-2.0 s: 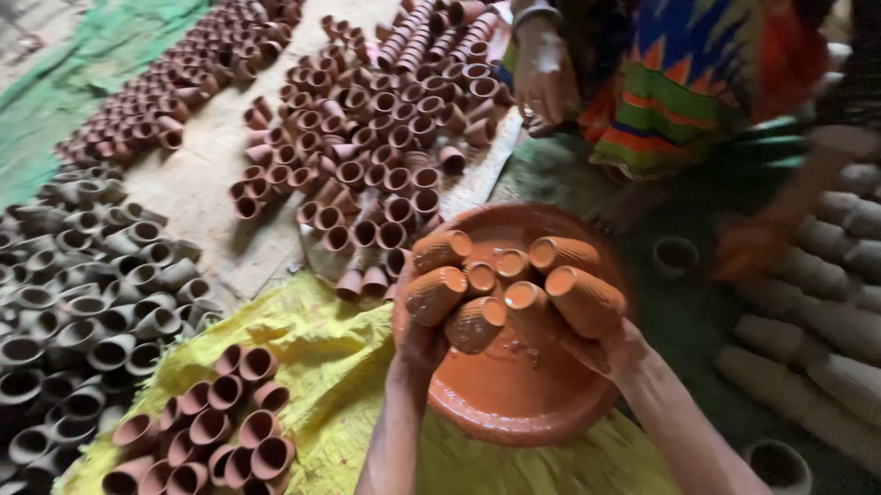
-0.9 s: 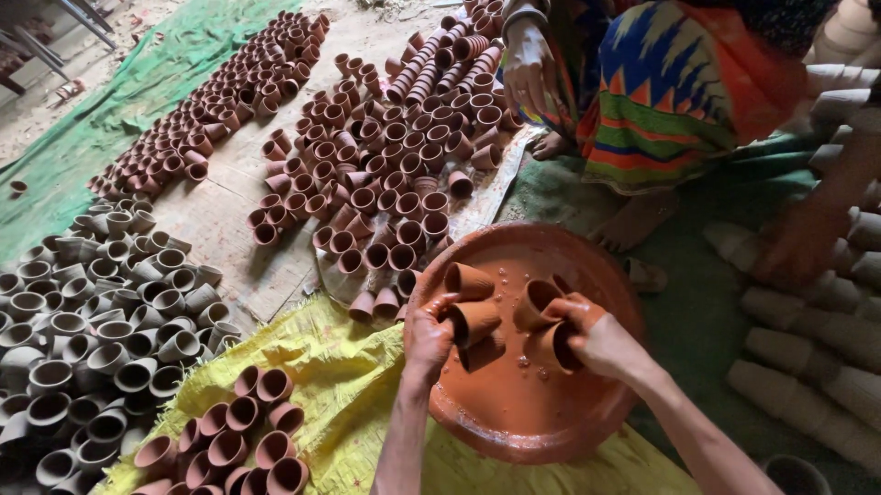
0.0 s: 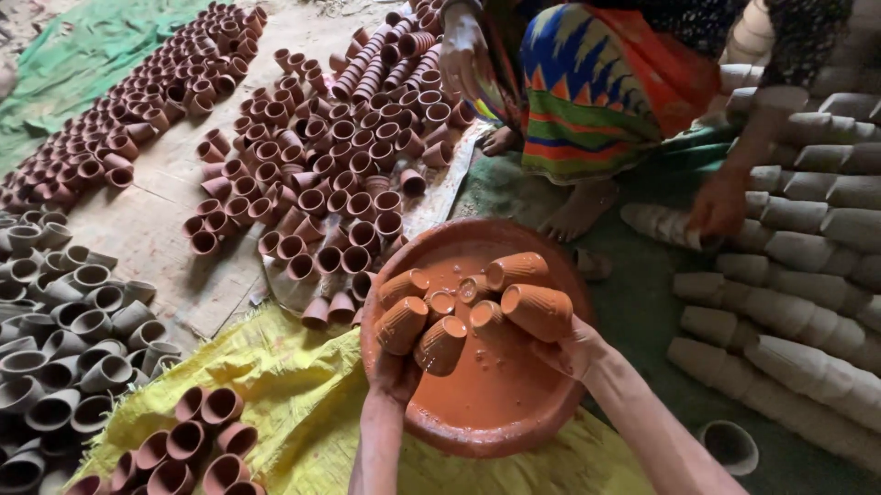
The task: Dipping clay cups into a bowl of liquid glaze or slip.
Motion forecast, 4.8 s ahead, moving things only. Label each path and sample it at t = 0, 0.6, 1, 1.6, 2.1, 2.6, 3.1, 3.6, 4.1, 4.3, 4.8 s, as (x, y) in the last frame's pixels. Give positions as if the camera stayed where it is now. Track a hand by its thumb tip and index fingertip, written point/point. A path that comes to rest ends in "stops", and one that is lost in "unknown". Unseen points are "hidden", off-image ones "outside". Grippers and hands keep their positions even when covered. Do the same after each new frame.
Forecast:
bunch of slip-coated clay cups: (421, 320) (412, 285) (430, 299) (436, 312) (449, 314) (418, 305) (415, 296) (421, 297) (414, 293) (403, 289) (384, 324)
bunch of slip-coated clay cups: (513, 297) (530, 277) (530, 295) (524, 309) (531, 312) (529, 308) (524, 307) (527, 303) (523, 294) (519, 285) (522, 285)
left hand: (389, 292)/(404, 265) (391, 285)/(405, 269) (420, 288)/(411, 260) (430, 314)/(425, 286) (431, 321)/(433, 295) (405, 299)/(400, 252) (402, 297)/(402, 259) (403, 291)/(402, 254) (397, 285)/(397, 266) (393, 293)/(394, 267) (376, 313)/(368, 256)
right hand: (537, 301)/(522, 304) (565, 293)/(538, 278) (539, 297)/(525, 288) (547, 331)/(524, 308) (542, 326)/(530, 299) (552, 309)/(533, 307) (548, 309)/(528, 307) (538, 306)/(515, 305) (544, 293)/(525, 293) (530, 290)/(510, 283) (543, 303)/(514, 284)

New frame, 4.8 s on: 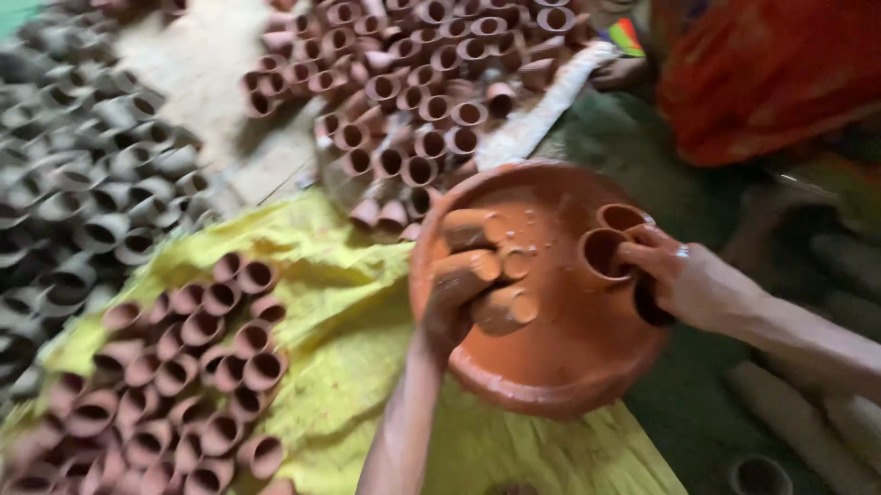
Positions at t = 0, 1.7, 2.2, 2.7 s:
bunch of slip-coated clay cups: (485, 271) outside outside outside
bunch of slip-coated clay cups: (626, 258) hidden hidden (246, 235)
left hand: (483, 259)/(481, 183) outside outside outside

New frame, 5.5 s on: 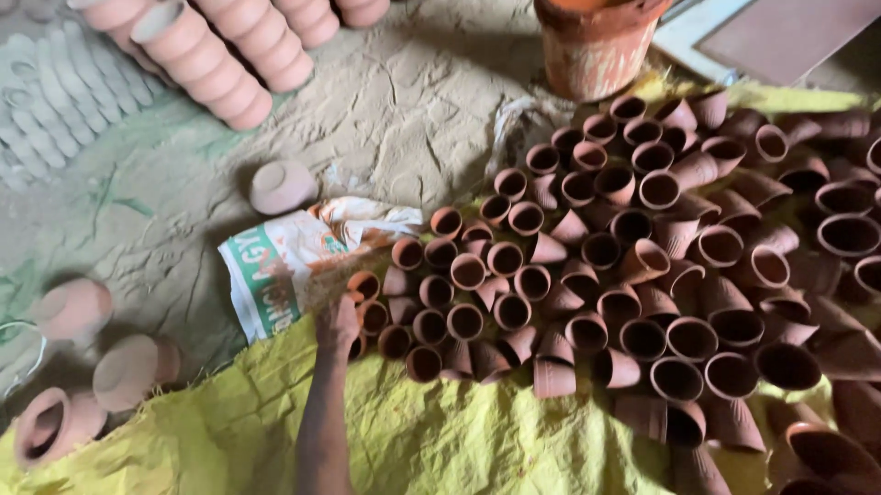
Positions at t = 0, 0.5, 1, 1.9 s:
bunch of slip-coated clay cups: (362, 311) (363, 316) (359, 313) (345, 319)
left hand: (359, 309)/(358, 297) (364, 314)/(362, 301) (363, 310)/(362, 301) (586, 431)/(588, 382)

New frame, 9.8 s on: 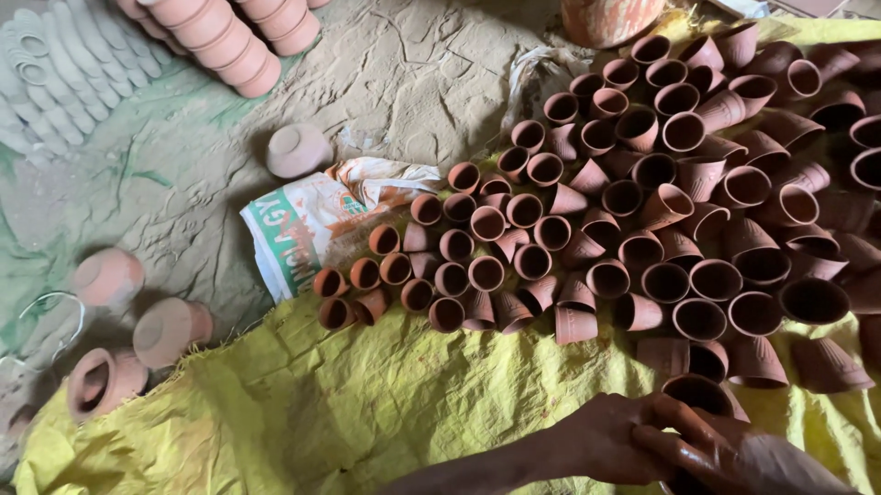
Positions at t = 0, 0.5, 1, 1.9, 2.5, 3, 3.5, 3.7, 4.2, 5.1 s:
bunch of slip-coated clay cups: (695, 410) (506, 346) (347, 271) (345, 285) (356, 317) (356, 324) (341, 305) (343, 306) (343, 306) (345, 292)
left hand: (680, 471)/(688, 455) (519, 355)/(520, 344) (342, 281)/(340, 275) (338, 282)/(343, 285) (346, 317)/(352, 304) (353, 320)/(358, 307) (339, 300)/(342, 292) (334, 300)/(336, 298) (332, 300)/(334, 297) (359, 296)/(350, 291)
right hand: (673, 476)/(646, 434) (715, 481)/(678, 419) outside/(734, 459) outside/(719, 459) outside/(708, 459) outside/(698, 451) outside/(693, 451) outside/(697, 455) outside/(697, 459) outside/(690, 459)

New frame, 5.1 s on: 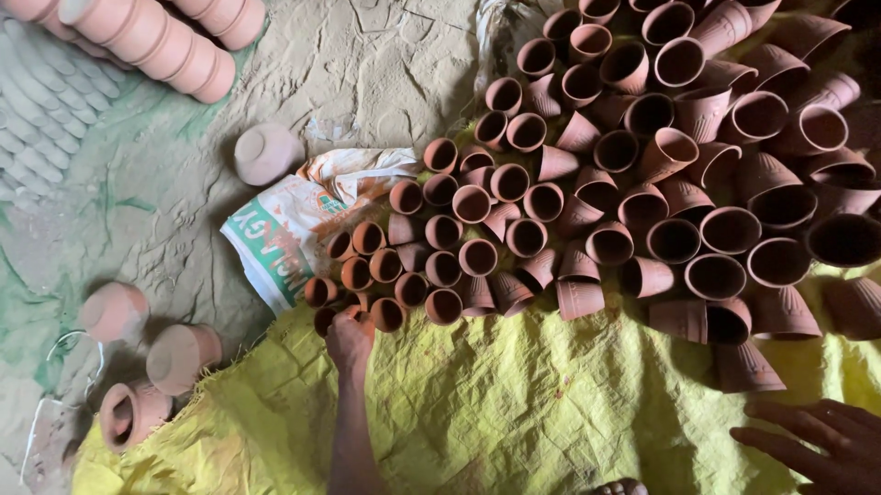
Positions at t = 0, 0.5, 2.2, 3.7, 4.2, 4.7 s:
left hand: (367, 310)/(359, 305) (367, 300)/(355, 309) (470, 281)/(467, 261) unknown
right hand: outside/(741, 428) (797, 493)/(745, 429) outside/(551, 490) outside outside outside

